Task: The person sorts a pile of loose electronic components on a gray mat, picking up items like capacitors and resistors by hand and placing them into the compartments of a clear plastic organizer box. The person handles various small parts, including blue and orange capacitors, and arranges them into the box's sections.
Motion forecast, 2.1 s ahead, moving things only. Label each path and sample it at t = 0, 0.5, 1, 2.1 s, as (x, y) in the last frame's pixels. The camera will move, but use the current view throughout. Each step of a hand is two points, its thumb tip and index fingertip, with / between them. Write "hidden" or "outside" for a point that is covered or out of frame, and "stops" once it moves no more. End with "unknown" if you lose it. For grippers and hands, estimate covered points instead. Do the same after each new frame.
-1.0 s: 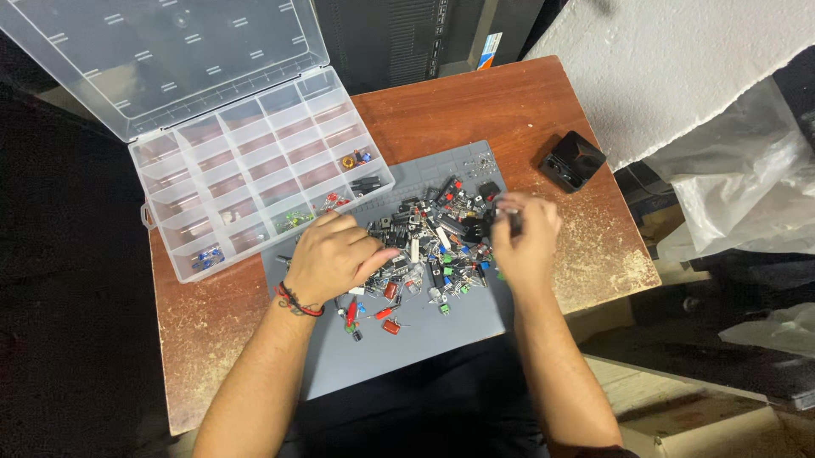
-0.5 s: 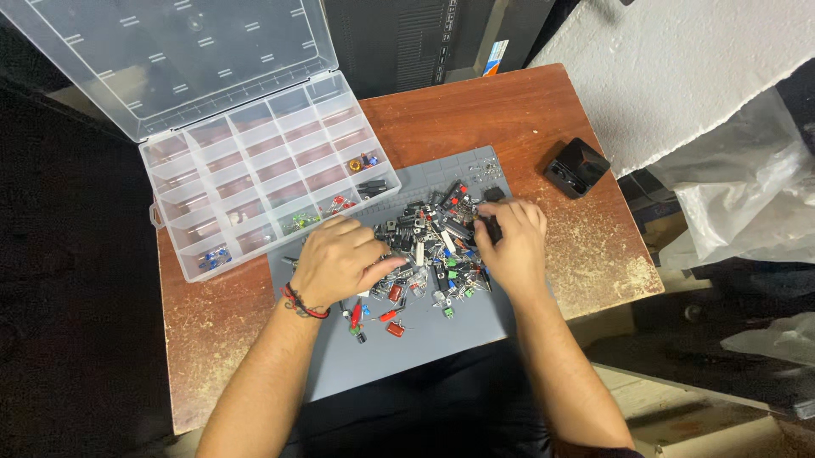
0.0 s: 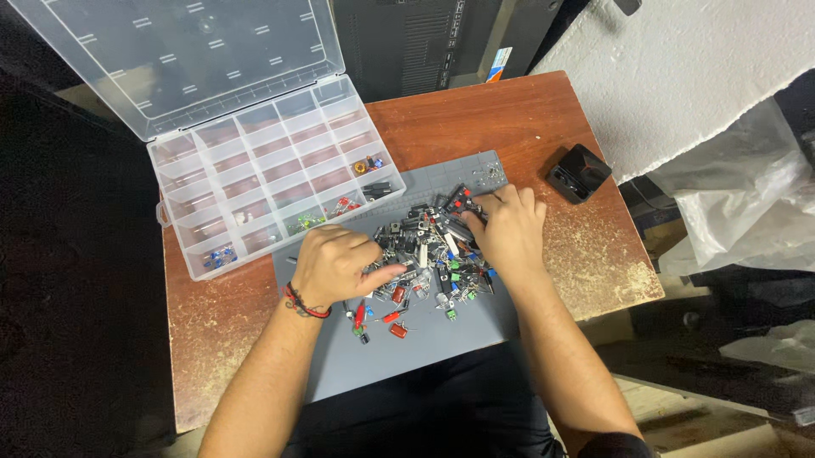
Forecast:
small black electronic component: hidden (476, 197) (404, 238) hidden
left hand: (404, 269)/(371, 264) (405, 258)/(377, 262) (400, 248)/(403, 242) (295, 258)/(354, 176)
right hand: (469, 215)/(479, 202) (482, 194)/(479, 194) (412, 245)/(404, 235) (404, 254)/(395, 238)

